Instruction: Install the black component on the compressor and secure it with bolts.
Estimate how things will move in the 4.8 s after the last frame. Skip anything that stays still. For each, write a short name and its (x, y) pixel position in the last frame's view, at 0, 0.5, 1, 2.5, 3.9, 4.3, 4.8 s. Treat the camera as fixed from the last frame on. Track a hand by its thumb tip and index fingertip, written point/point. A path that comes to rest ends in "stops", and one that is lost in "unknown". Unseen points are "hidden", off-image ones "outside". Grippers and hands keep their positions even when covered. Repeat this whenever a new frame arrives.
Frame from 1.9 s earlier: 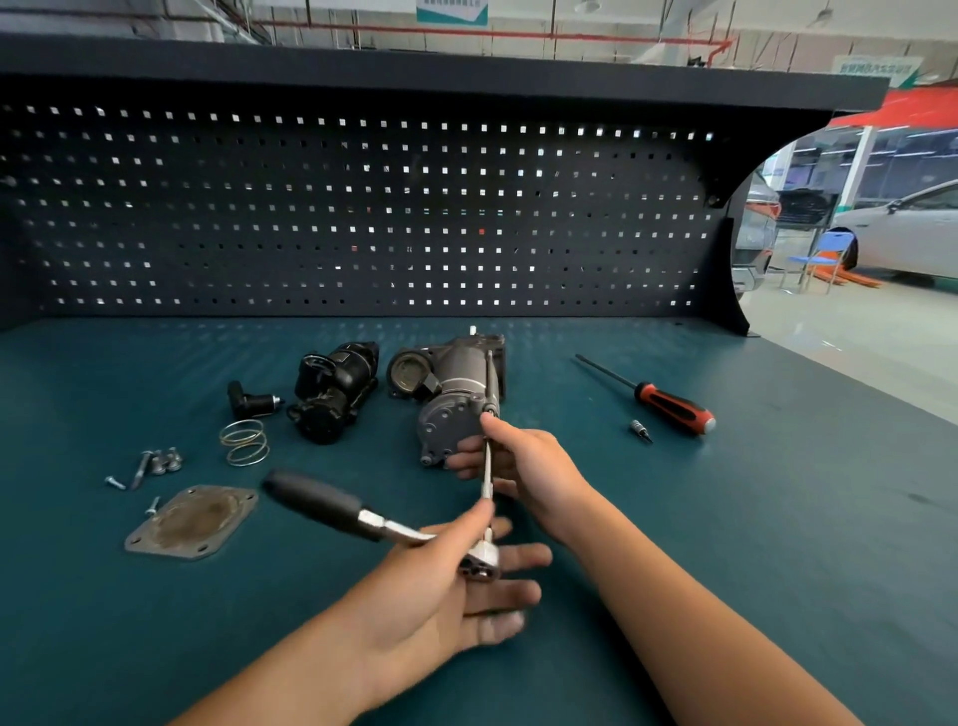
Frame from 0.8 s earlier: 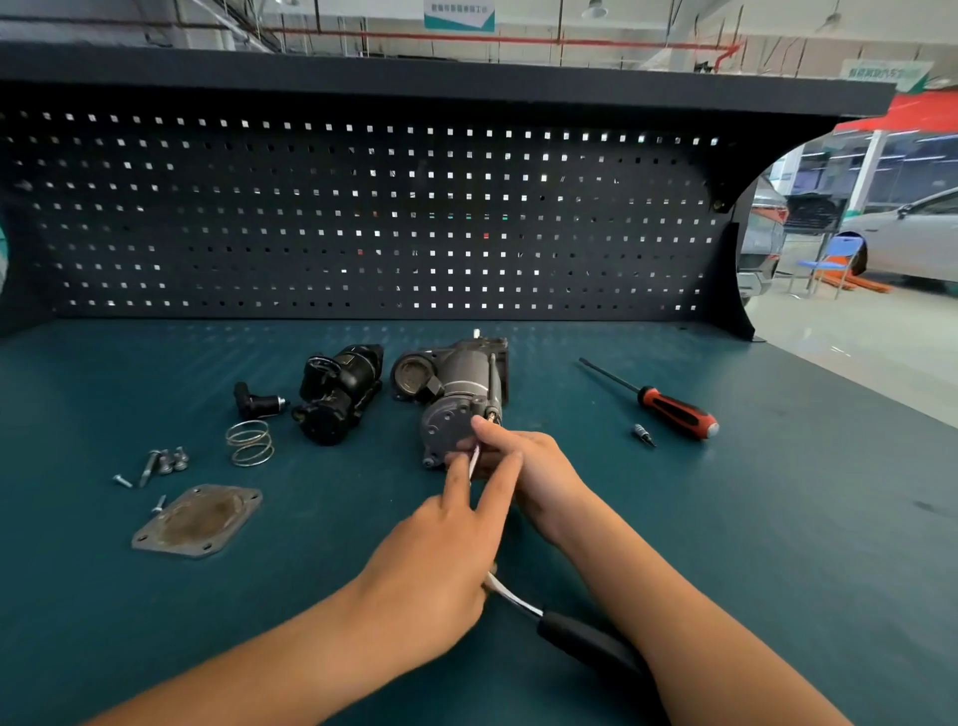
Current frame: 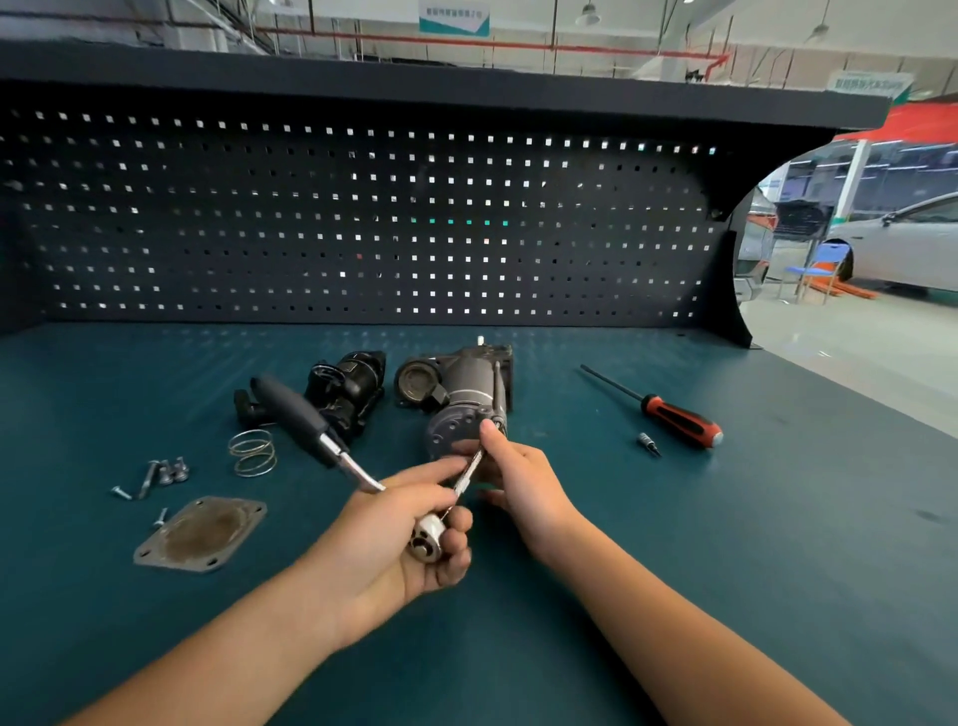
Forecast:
ratchet wrench with black grip and extension: (353, 469) (275, 427) (360, 512) (254, 467) (282, 496) (242, 431) (256, 432)
gray metal compressor: (467, 395) (443, 386) (443, 380) (432, 377) (443, 383) stops
left hand: (452, 496)/(475, 459) (342, 473)/(381, 442) (374, 487)/(413, 426) (367, 489)/(392, 443) (370, 503)/(393, 446) (352, 484)/(386, 458) (342, 488)/(397, 447)
right hand: (476, 421)/(445, 450) (393, 408)/(380, 447) (404, 419)/(378, 444) (389, 426)/(378, 459) (401, 440)/(434, 363) (399, 440)/(432, 356) (404, 437)/(413, 371)

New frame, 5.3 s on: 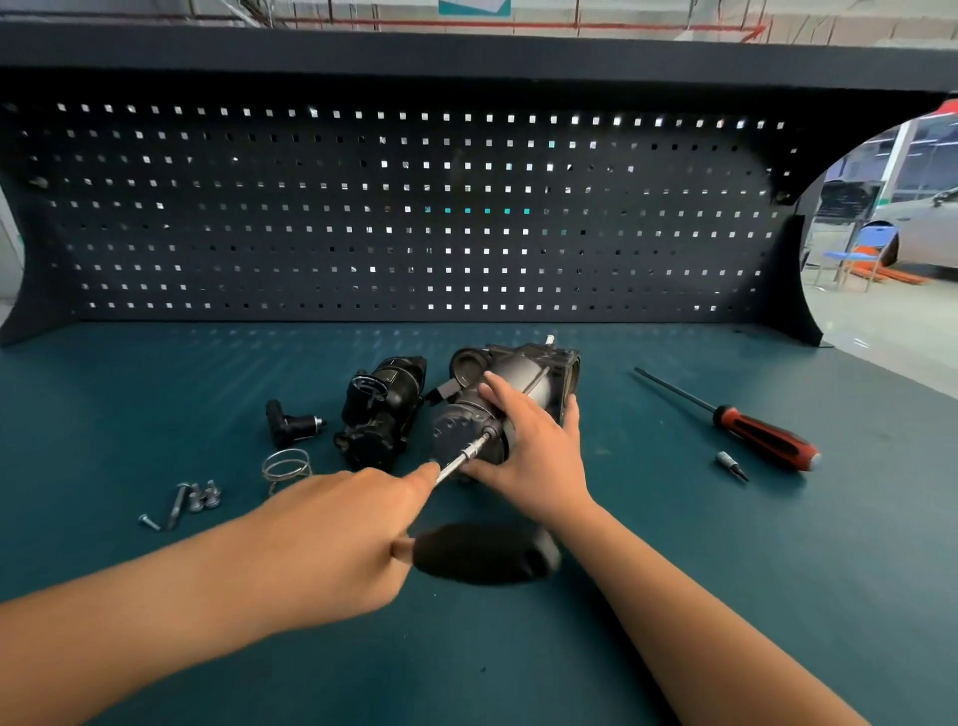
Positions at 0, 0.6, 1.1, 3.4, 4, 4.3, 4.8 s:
ratchet wrench with black grip and extension: (404, 549) (283, 484) (298, 483) (365, 500) (304, 490) (289, 480) (302, 475)
left hand: (405, 510)/(464, 452) (399, 525)/(450, 499) (424, 549)/(468, 503) (406, 570)/(444, 506) (407, 570)/(462, 499) (413, 525)/(460, 499) (423, 516)/(458, 483)
right hand: (456, 458)/(484, 365) (446, 466)/(537, 375) (450, 470)/(531, 379) (457, 445)/(462, 353) (453, 456)/(459, 365) (455, 456)/(450, 380) (457, 453)/(457, 373)

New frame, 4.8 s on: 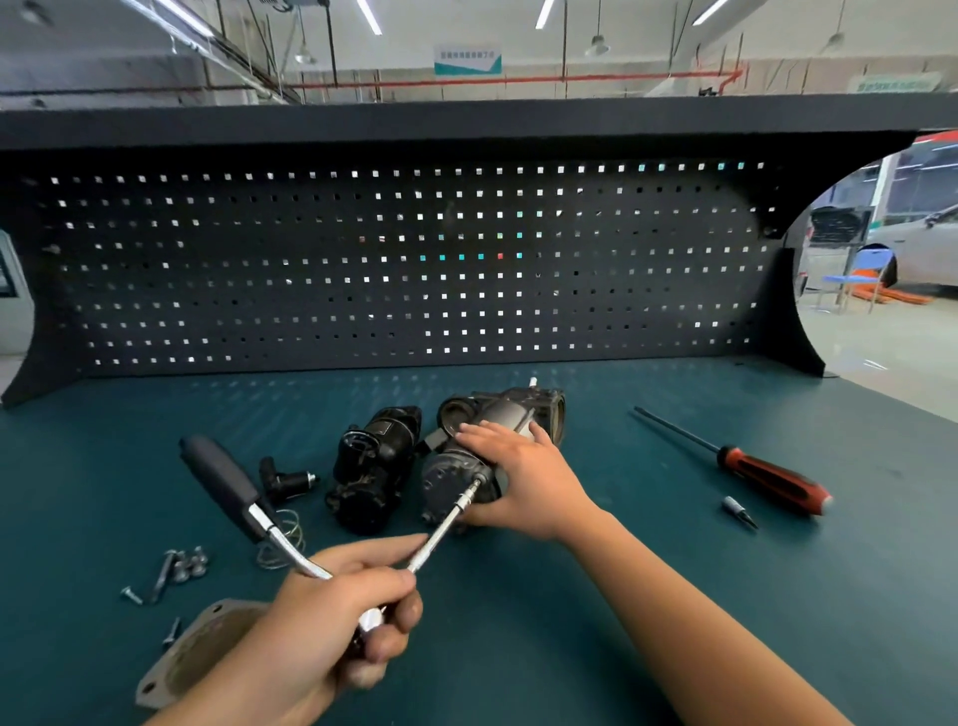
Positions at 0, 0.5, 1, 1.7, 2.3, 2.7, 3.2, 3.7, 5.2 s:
ratchet wrench with black grip and extension: (284, 546) (279, 526) (277, 545) (285, 544) (292, 542) (306, 518) (337, 573) (380, 552) (423, 565)
gray metal compressor: (491, 445) (491, 442) (490, 445) (490, 445) (492, 443) (492, 441) (508, 445) stops
left hand: (413, 585)/(448, 547) (410, 596)/(448, 533) (411, 614)/(451, 544) unknown
right hand: (451, 509)/(450, 424) (451, 503)/(447, 423) (451, 506)/(447, 428) (445, 520)/(453, 419) (451, 520)/(457, 417) (457, 521)/(458, 418) (507, 503)/(534, 401) (520, 512)/(530, 516) (464, 546)/(461, 524)

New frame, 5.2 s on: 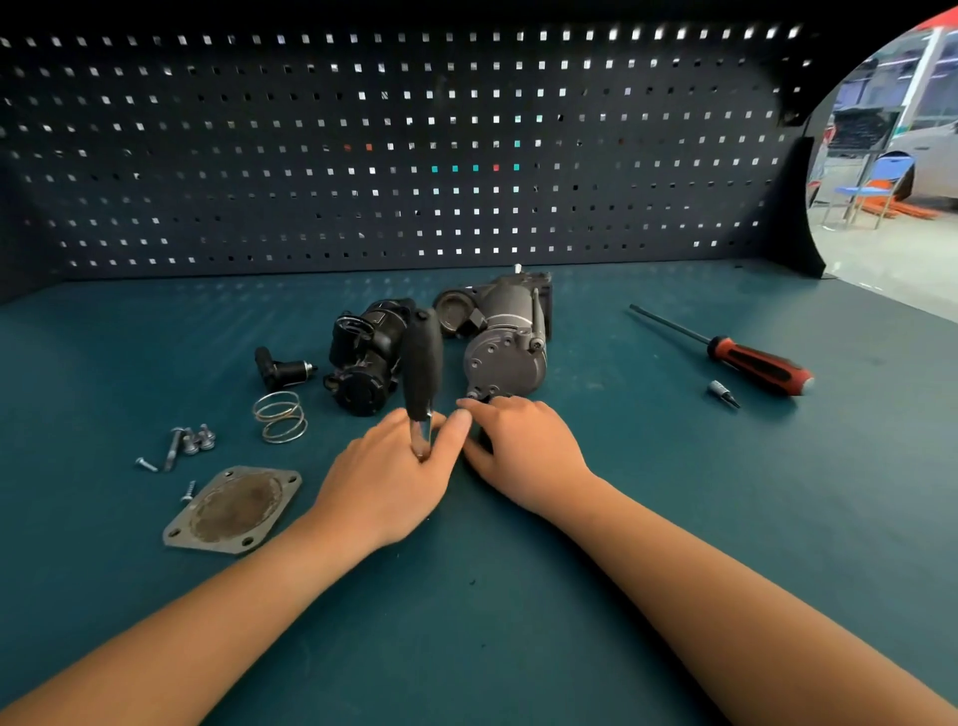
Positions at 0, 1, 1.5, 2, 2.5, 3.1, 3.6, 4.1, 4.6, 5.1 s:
ratchet wrench with black grip and extension: (421, 434) (402, 448) (378, 443) (385, 446) (389, 462) (419, 454) (395, 464) (346, 462) (12, 538) (31, 489)
gray metal compressor: (506, 329) (506, 329) (506, 329) (506, 329) (506, 329) (526, 323) (507, 328) (508, 319) (518, 332) (517, 332)
left hand: (459, 416)/(443, 463) (436, 366)/(421, 396) (366, 348)/(383, 399) (356, 351)/(356, 382) (361, 354)/(350, 398) (426, 358)/(411, 410) (382, 360)/(375, 410) (313, 342)/(306, 388) outside/(43, 450) (112, 495)/(93, 482)
right hand: (460, 420)/(456, 403) (455, 429)/(437, 410) (459, 448)/(437, 405) (461, 453)/(439, 400) (460, 458)/(434, 409) (466, 458)/(440, 399) (475, 378)/(480, 330) (463, 359)/(468, 306) (498, 367)/(506, 325) (499, 361)/(531, 329)

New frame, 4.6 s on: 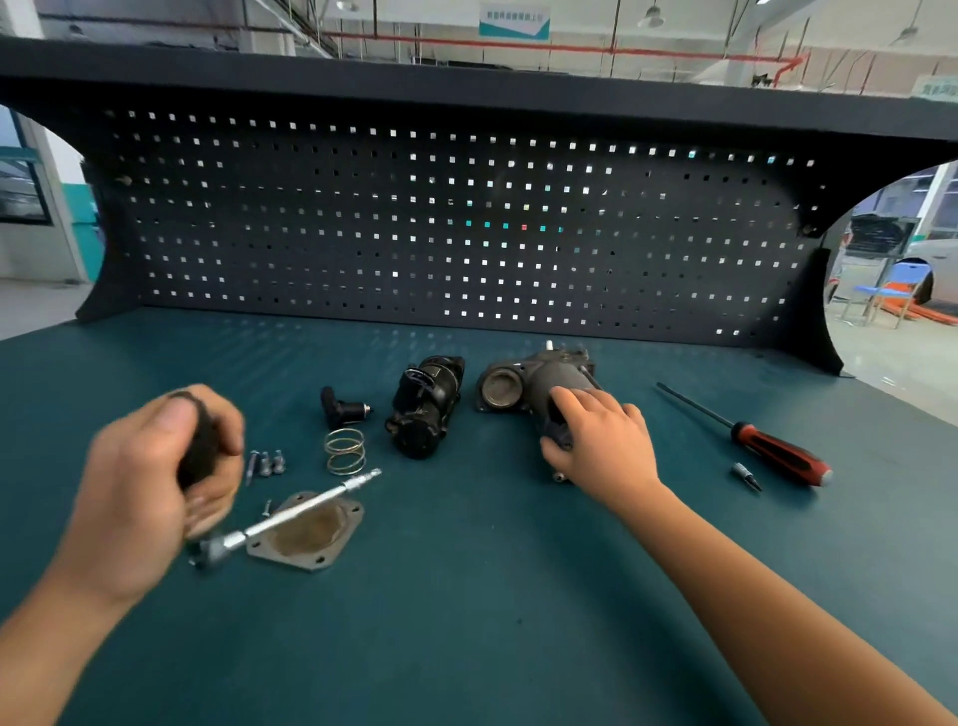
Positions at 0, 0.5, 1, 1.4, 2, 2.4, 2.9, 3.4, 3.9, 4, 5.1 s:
ratchet wrench with black grip and extension: (204, 524) (149, 491) (123, 512) (104, 516) stops
gray metal compressor: (557, 398) (556, 398) (564, 412) (581, 440) (584, 442) stops
metal coil spring: (346, 451) (346, 451) (346, 451) (346, 451) (348, 446) (390, 435) (425, 465) (482, 455) (495, 439) (479, 456) (485, 451)
black cylindrical component: (427, 404) (427, 404) (427, 404) (427, 404) (427, 404) (427, 404) (427, 404) (427, 404) (406, 399) (399, 394) (394, 525)
left hand: (187, 405)/(219, 458) (200, 505)/(194, 490) (211, 522)/(220, 493) (277, 448)/(291, 439) (354, 449)/(365, 414) (388, 415)/(400, 401) (418, 434)/(431, 454) (410, 403)/(394, 353) (392, 379)/(386, 365) (377, 367)/(373, 353) (392, 537)/(390, 471)
right hand: (543, 429)/(551, 392) (543, 423)/(573, 398) (554, 445)/(588, 416) (581, 539)/(621, 487) (576, 528)/(619, 478) (460, 529)/(458, 495) (454, 468)/(440, 475) (492, 459)/(481, 459) (491, 438)/(492, 440) (487, 437)/(490, 437) (494, 463)/(479, 445)

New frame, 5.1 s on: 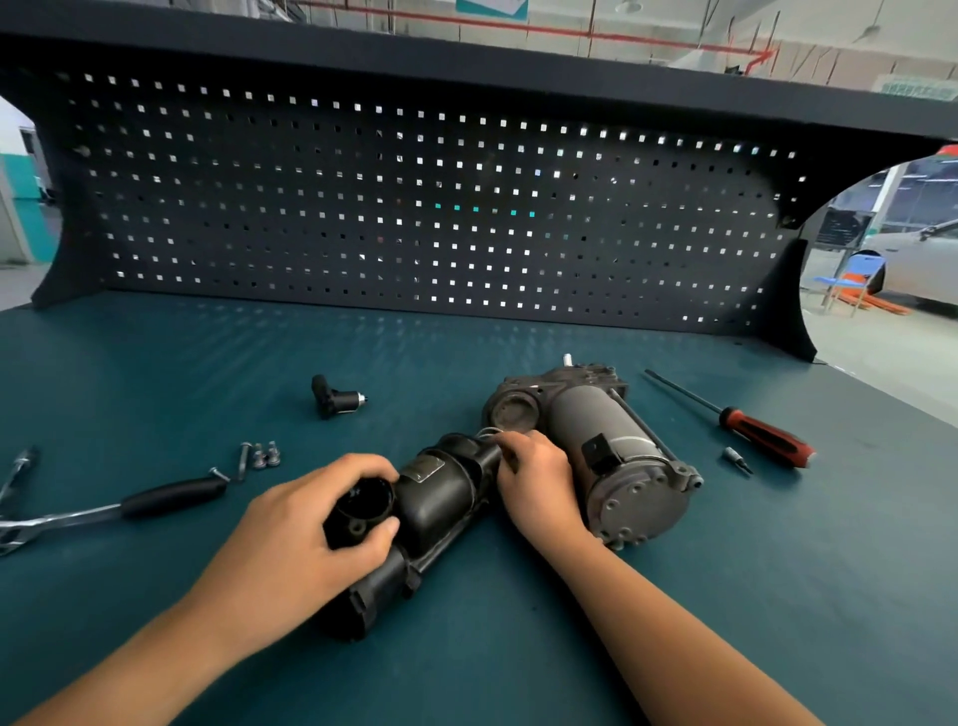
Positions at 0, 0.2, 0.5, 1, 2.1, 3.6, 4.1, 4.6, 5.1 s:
metal coil spring: (489, 439) (488, 437) (488, 434) (503, 428) (511, 415) (515, 420) (517, 415) (516, 423) (521, 406)
black cylindrical component: (412, 516) (415, 522) (416, 525) (409, 544) (413, 555) (398, 425) (425, 482) (443, 492) (504, 488)
left hand: (409, 528)/(406, 462) (418, 534)/(418, 491) (414, 563)/(412, 471) (424, 610)/(390, 518) (433, 587)/(411, 510) (414, 426)/(388, 382) (432, 491)/(413, 445) (468, 498)/(439, 444) (533, 498)/(498, 447)
right hand: (497, 451)/(480, 433) (498, 454)/(483, 445) (494, 454)/(481, 447) (509, 433)/(503, 429) (518, 447)/(499, 428) (505, 470)/(501, 417) (512, 464)/(506, 435) (537, 406)/(524, 378) (497, 358)/(508, 356)

